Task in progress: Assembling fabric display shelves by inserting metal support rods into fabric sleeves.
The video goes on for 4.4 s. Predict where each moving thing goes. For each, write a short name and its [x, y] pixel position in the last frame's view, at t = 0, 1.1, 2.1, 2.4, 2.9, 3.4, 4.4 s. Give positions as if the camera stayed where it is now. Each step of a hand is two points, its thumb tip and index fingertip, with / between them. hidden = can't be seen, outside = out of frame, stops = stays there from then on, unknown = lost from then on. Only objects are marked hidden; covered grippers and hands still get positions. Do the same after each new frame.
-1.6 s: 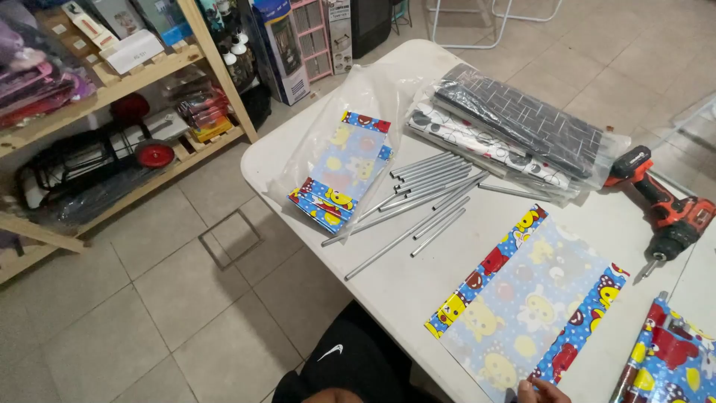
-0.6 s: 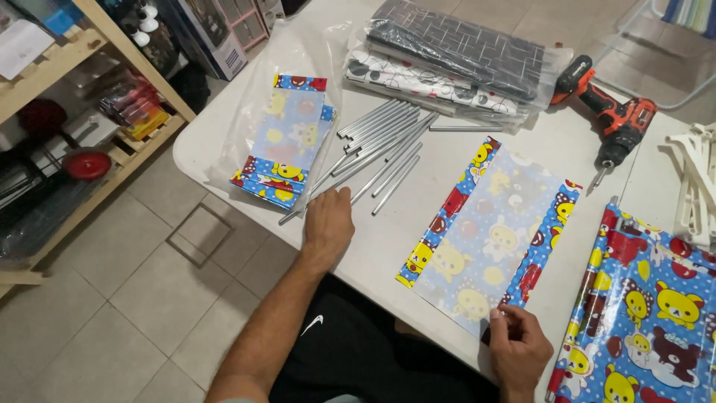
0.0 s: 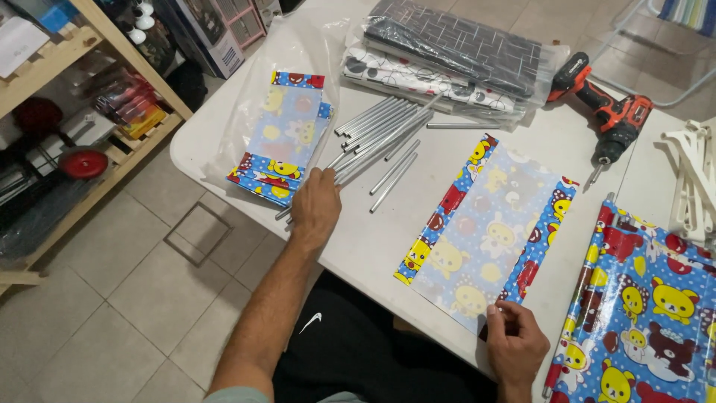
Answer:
large blue cartoon fabric panel: [487, 235] [487, 235] [470, 233] [454, 184] [361, 266] [376, 271] [394, 259]
long metal rod: [369, 160] [601, 295] [547, 281] [568, 290] [556, 296] [545, 292] [584, 375]
long metal rod: [352, 166] [612, 312] [573, 292] [601, 304] [586, 312] [573, 307] outside
left hand: [339, 189]/[333, 179] [481, 361]/[465, 378] [402, 234]/[401, 230] [386, 296]/[376, 294] [473, 334]/[477, 320] [468, 315]/[475, 306] [489, 268]/[494, 278]
right hand: [495, 309]/[502, 303] [497, 336]/[478, 346] [510, 334]/[509, 337] [519, 343]/[517, 345] [520, 357]/[515, 356] [517, 355]/[511, 351] outside

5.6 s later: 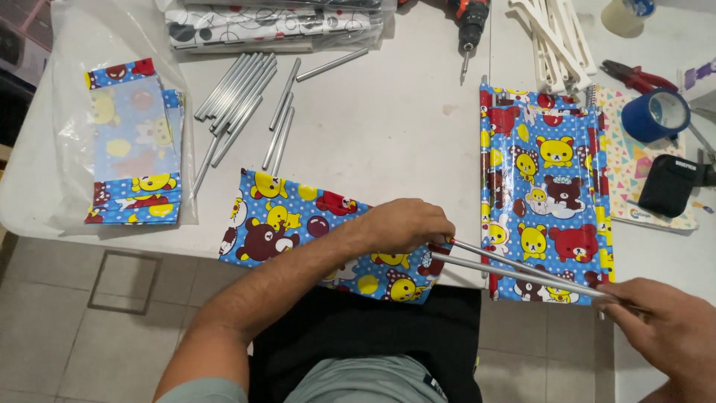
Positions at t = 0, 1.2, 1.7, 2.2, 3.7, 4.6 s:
large blue cartoon fabric panel: [330, 235] [352, 196] [374, 198] [379, 191] [397, 182] [393, 175]
long metal rod: [526, 278] [518, 246] [445, 198] [410, 165] [440, 156] [437, 152]
long metal rod: [539, 274] [531, 241] [484, 205] [471, 188] [529, 352] [519, 357]
left hand: [433, 241]/[450, 237] [437, 204]/[441, 200] [458, 219]/[472, 214] [464, 209]/[470, 211] [421, 288]/[425, 280] [425, 282]/[421, 273]
right hand: [599, 308]/[598, 285] [577, 288]/[588, 270] [511, 256]/[513, 244] [491, 239]/[492, 235] [564, 379]/[557, 379] [535, 371]/[525, 373]

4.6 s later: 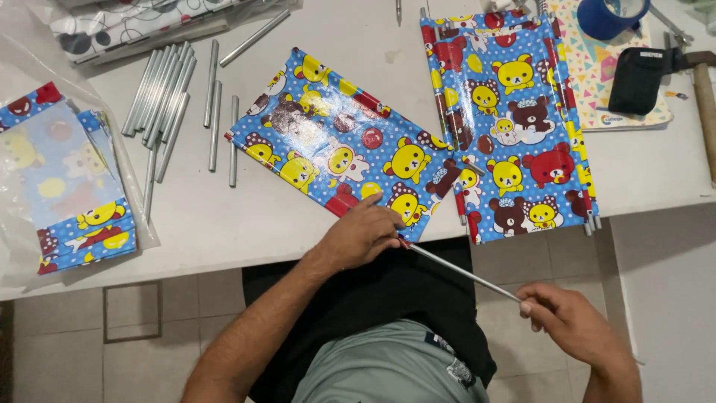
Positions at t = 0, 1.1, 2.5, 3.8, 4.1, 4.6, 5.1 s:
large blue cartoon fabric panel: [341, 146] [364, 143] [346, 145] hidden [472, 117] stops
long metal rod: [380, 110] [405, 118] [389, 120] hidden hidden hidden hidden
long metal rod: [509, 296] [377, 194] [338, 194] hidden hidden hidden hidden
left hand: [400, 247]/[394, 239] [417, 232]/[417, 231] [403, 233]/[407, 228] [275, 184]/[264, 166] [138, 124]/[100, 102] [105, 142]/[91, 141] [109, 138]/[66, 141]
right hand: [526, 306]/[518, 309] [454, 271]/[452, 248] [418, 207]/[416, 200] unknown

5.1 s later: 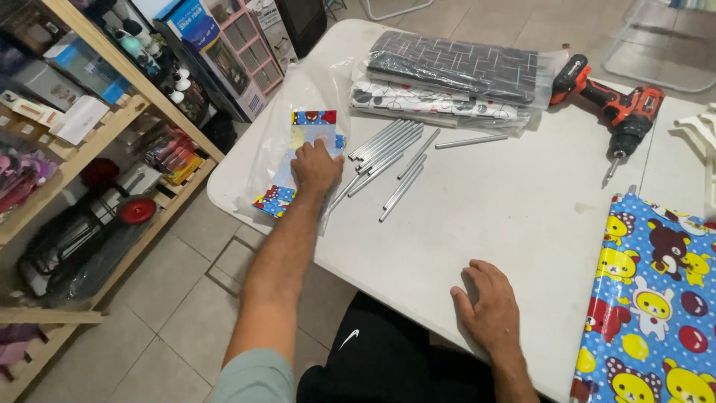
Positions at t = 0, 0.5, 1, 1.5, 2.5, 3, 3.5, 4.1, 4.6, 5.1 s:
small blue cartoon fabric panel: [302, 154] [303, 157] [297, 161] [452, 285] [478, 279] [469, 282] [472, 288] [422, 305] stops
short metal rod: [402, 194] [402, 194] [402, 194] [402, 194] [466, 273] [533, 295] [521, 307] [509, 308] [498, 290] [497, 276]
short metal rod: [405, 181] [405, 181] [405, 181] [405, 181] [471, 274] [538, 298] [526, 310] [500, 309] [501, 297] [501, 282]
left hand: [342, 155]/[319, 145] [333, 160]/[334, 158] [334, 155]/[330, 157] [453, 316]/[451, 308] [451, 292]/[438, 308] [425, 267]/[412, 246] [434, 261]/[424, 229] [461, 275]/[457, 257] [461, 284]/[453, 260] [464, 283]/[453, 261]
right hand: [457, 290]/[465, 270] [459, 293]/[466, 277] [461, 293]/[468, 277] [491, 292]/[511, 262] [516, 333]/[515, 306] [529, 310]/[525, 331] [521, 317]/[516, 338] [510, 324]/[504, 311] [513, 294]/[504, 283] [512, 278]/[504, 270]

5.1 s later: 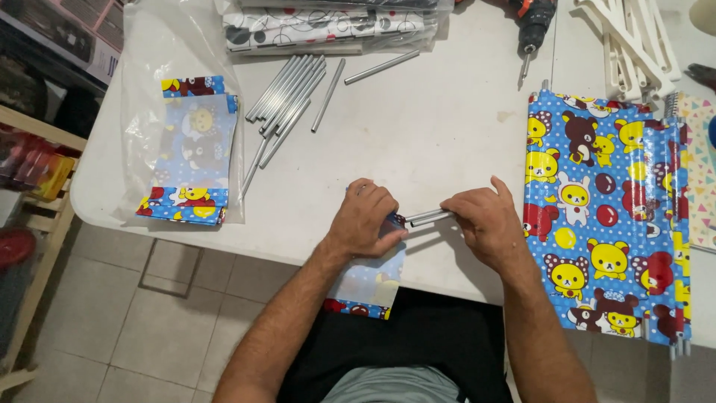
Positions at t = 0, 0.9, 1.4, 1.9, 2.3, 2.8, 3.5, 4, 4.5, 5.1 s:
small blue cartoon fabric panel: [369, 269] [368, 269] [368, 269] [368, 269] [368, 269] [367, 269] [375, 263] [408, 264] [431, 196] [421, 190]
short metal rod: [439, 213] [437, 214] [436, 214] [434, 214] [434, 213] [432, 212] [421, 211] [407, 209] [442, 131] [440, 132]
short metal rod: [443, 217] [443, 218] [443, 217] [441, 218] [441, 216] [438, 216] [446, 219] [462, 197] [476, 205] [471, 229]
left hand: [408, 234]/[393, 213] [407, 231]/[392, 214] [407, 232]/[391, 216] [407, 232]/[390, 216] [407, 232]/[390, 216] [407, 234]/[390, 215] [409, 215]/[404, 209] [446, 213]/[440, 211] [459, 140]/[465, 131] [418, 267]/[421, 246]
right hand: [452, 213]/[444, 208] [452, 214]/[443, 210] [452, 212]/[442, 208] [448, 213]/[440, 210] [449, 211]/[440, 209] [447, 209]/[439, 207] [453, 221]/[450, 213] [450, 179]/[441, 187] [476, 213]/[470, 206] [479, 240]/[464, 231]

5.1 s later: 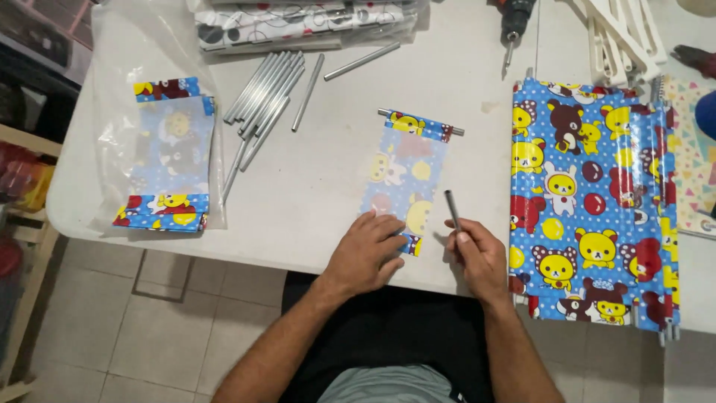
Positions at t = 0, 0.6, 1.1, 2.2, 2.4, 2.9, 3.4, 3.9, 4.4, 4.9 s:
small blue cartoon fabric panel: [404, 182] [401, 191] [399, 206] [400, 202] [398, 206] [395, 199] [412, 198] [422, 223] [419, 219] [371, 247]
short metal rod: [421, 122] [415, 130] [420, 148] [430, 151] [422, 148] [405, 142] [372, 149] [405, 158] [406, 164] [392, 202]
short metal rod: [455, 221] [439, 285] [454, 305] [427, 273] [412, 271] [391, 257] [451, 247] [436, 284] [419, 273] hidden
left hand: [404, 261]/[406, 239] [408, 270]/[404, 251] [403, 277]/[397, 265] [405, 270]/[397, 258] [417, 272]/[407, 261] [397, 263]/[396, 256] [375, 253]/[373, 226] [257, 221]/[249, 204] [188, 211]/[177, 196] [179, 233]/[188, 205]
right hand: [464, 231]/[449, 222] [448, 296]/[443, 283] [466, 314]/[459, 314] [445, 248]/[435, 253] [441, 251]/[427, 250] [443, 268]/[441, 278] [444, 245]/[454, 240] [440, 271]/[428, 282] [423, 268]/[397, 263] [362, 247]/[375, 205]

